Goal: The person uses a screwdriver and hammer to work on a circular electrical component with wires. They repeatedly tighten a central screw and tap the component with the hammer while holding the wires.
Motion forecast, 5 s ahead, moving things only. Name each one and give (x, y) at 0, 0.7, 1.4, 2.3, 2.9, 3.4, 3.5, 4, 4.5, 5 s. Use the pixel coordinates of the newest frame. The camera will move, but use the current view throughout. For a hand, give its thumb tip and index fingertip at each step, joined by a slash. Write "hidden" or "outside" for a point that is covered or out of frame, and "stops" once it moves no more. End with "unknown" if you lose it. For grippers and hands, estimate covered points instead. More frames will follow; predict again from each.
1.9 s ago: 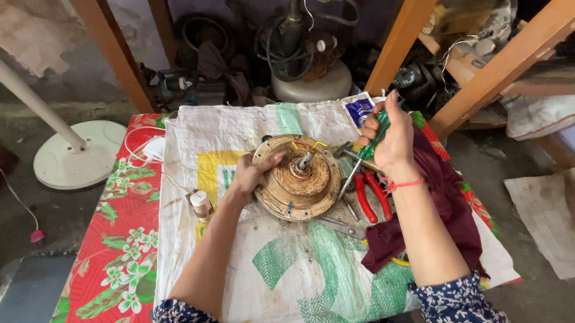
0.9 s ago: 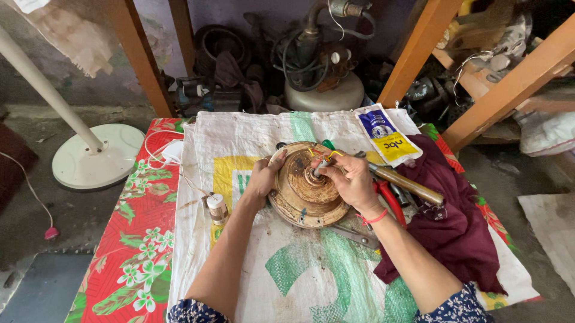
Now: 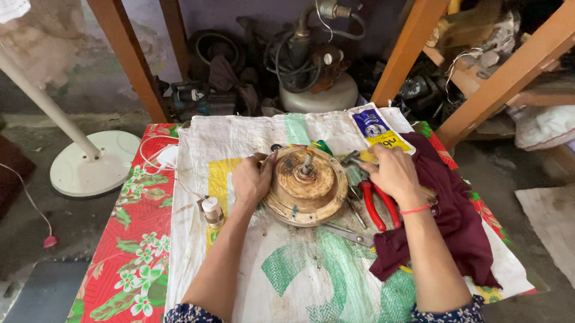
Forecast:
wooden-handled hammer: (382, 174) (390, 167) (368, 175) (368, 172) (402, 170) (405, 168) (403, 173) (398, 187) (394, 186) (378, 186)
left hand: (274, 156)/(265, 160) (325, 165)/(272, 154) (307, 171)/(263, 152) (328, 149)/(314, 159) (277, 141)/(261, 154) (278, 147)/(260, 160) (276, 146)/(260, 159) (280, 146)/(259, 160) (319, 172)/(299, 164) (334, 154)/(308, 151)
right hand: (361, 166)/(370, 151) (374, 162)/(380, 162) (353, 165)/(353, 171) (352, 154)/(347, 160) (388, 175)/(389, 165) (394, 172)/(392, 170) (396, 180)/(392, 174) (386, 191)/(392, 180) (383, 174)/(378, 179) (364, 182)/(364, 181)

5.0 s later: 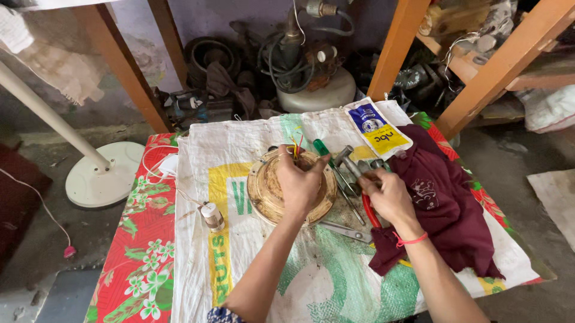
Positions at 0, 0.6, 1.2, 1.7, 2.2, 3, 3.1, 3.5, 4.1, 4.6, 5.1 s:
rusty round fan motor with wires: (292, 186) (290, 186) (293, 184) (290, 187) (295, 191) (288, 184) (290, 183) (289, 187) (286, 188) (301, 196) (304, 198)
wooden-handled hammer: (368, 184) (369, 180) (375, 191) (392, 182) (382, 181) (377, 175) (374, 173) (365, 194) (385, 180) (376, 172) (380, 172)
left hand: (326, 155)/(300, 153) (300, 142)/(289, 150) (271, 146)/(261, 160) (283, 150)/(267, 163) (323, 166)/(314, 163) (292, 147)/(269, 156) (281, 148)/(258, 160) (279, 153)/(256, 164) (289, 159)/(268, 167) (314, 182)/(307, 145) (282, 169)/(270, 181)
right hand: (362, 180)/(363, 178) (363, 178)/(364, 171) (371, 187)/(372, 185) (384, 172)/(379, 174) (376, 162)/(373, 171) (368, 165)/(364, 169) (366, 173)/(365, 173) (358, 193)/(362, 184) (375, 177)/(375, 176) (359, 161)/(365, 150) (290, 184)/(295, 173)

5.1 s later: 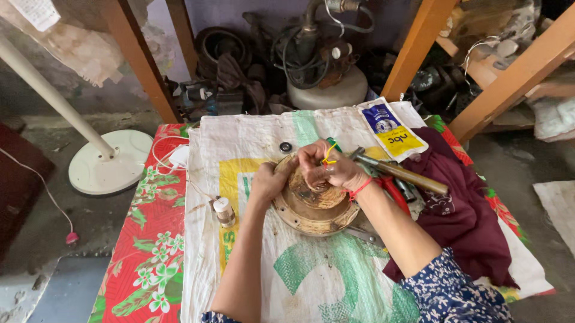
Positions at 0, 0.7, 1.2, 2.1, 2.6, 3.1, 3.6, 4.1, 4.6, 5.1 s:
left hand: (293, 164)/(280, 175) (298, 166)/(279, 175) (297, 165)/(291, 173) (300, 166)/(291, 171) (300, 163)/(292, 168) (301, 162)/(291, 170) (301, 160)/(289, 167) (299, 155)/(286, 163) (289, 143)/(282, 147) (328, 157)/(321, 145)
right hand: (307, 180)/(311, 169) (299, 155)/(323, 163) (298, 179)/(322, 169) (301, 174)/(311, 156) (303, 188)/(311, 145) (307, 170)/(303, 151) (323, 161)/(314, 167) (333, 153)/(324, 148) (395, 124)/(388, 125) (390, 151)/(400, 148)

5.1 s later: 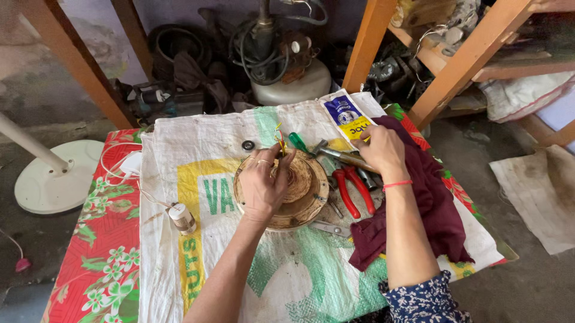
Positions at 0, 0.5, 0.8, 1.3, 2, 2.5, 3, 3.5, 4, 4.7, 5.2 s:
steel tubular box spanner: (367, 178) (367, 178) (363, 182) (351, 147) (321, 137) (269, 116) (230, 126) (221, 135) (234, 135) (200, 156) (259, 139)
left hand: (287, 155)/(278, 143) (283, 155)/(277, 137) (269, 149)/(279, 139) (277, 147)/(282, 140) (292, 158)/(287, 136) (283, 145)/(283, 140) (283, 147)/(281, 139) (285, 150)/(283, 144) (286, 157)/(285, 153) (290, 168)/(284, 156) (287, 169)/(281, 157)
right hand: (354, 143)/(363, 140) (348, 154)/(348, 152) (354, 152)/(351, 152) (362, 123)/(366, 123) (363, 113)/(357, 119) (340, 82)/(334, 84) (313, 88)/(316, 87) (301, 98)/(308, 96) (303, 92)/(310, 92) (279, 114)/(290, 110) (287, 120)/(293, 116)

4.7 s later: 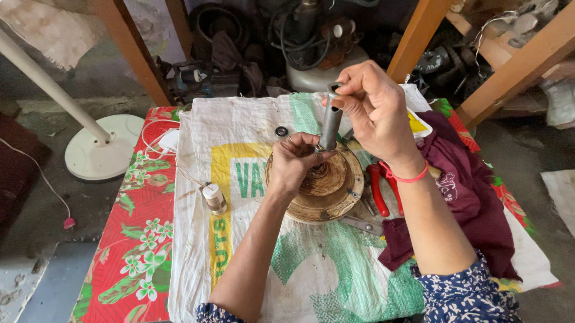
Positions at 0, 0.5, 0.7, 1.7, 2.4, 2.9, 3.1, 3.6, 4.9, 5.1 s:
steel tubular box spanner: (332, 118) (329, 123) (329, 123) (321, 138) (322, 140) (327, 141) (326, 145) (323, 148) stops
left hand: (330, 156)/(324, 143) (326, 156)/(321, 144) (328, 159)/(322, 145) (329, 161)/(327, 146) (328, 157)/(328, 145) (327, 161)/(328, 145) (326, 166)/(328, 149) stops
right hand: (332, 97)/(343, 93) (338, 104)/(345, 100) (336, 104)/(343, 102) (325, 135)/(326, 98) (328, 140)/(319, 116) (332, 140)/(320, 118) (333, 147)/(322, 123) (328, 152)/(318, 126) (328, 144)/(326, 126) (328, 146)/(327, 132)

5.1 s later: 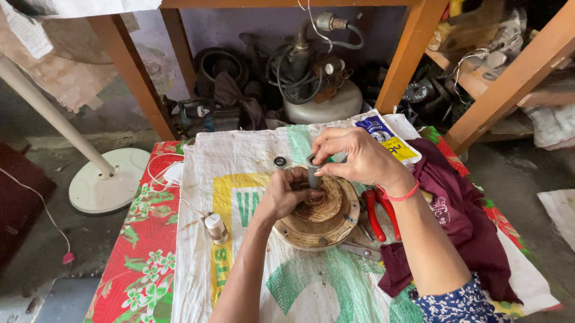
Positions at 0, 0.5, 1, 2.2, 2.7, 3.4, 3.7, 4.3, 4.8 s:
wooden-handled hammer: (392, 182) (392, 182) (382, 182) (386, 167) (354, 175) (365, 172) (384, 158) (379, 165) (389, 163)
steel tubular box spanner: (314, 175) (314, 173) (311, 173) (318, 177) (324, 180) (327, 178) (326, 172) (317, 172) (316, 167)
left hand: (319, 195)/(320, 182) (316, 188)/(317, 172) (318, 183)/(320, 167) (294, 189)/(276, 196) (291, 198)/(277, 186) (279, 199)/(296, 192) (277, 195)/(292, 188) (292, 174)/(271, 165) (319, 168)/(311, 154)
right hand: (320, 177)/(318, 163) (345, 162)/(338, 145) (369, 177)/(373, 165) (377, 170)/(386, 167) (349, 186)/(357, 191) (359, 185)/(362, 187) (379, 170)/(386, 174) (371, 174)/(378, 165) (390, 179)/(385, 150)

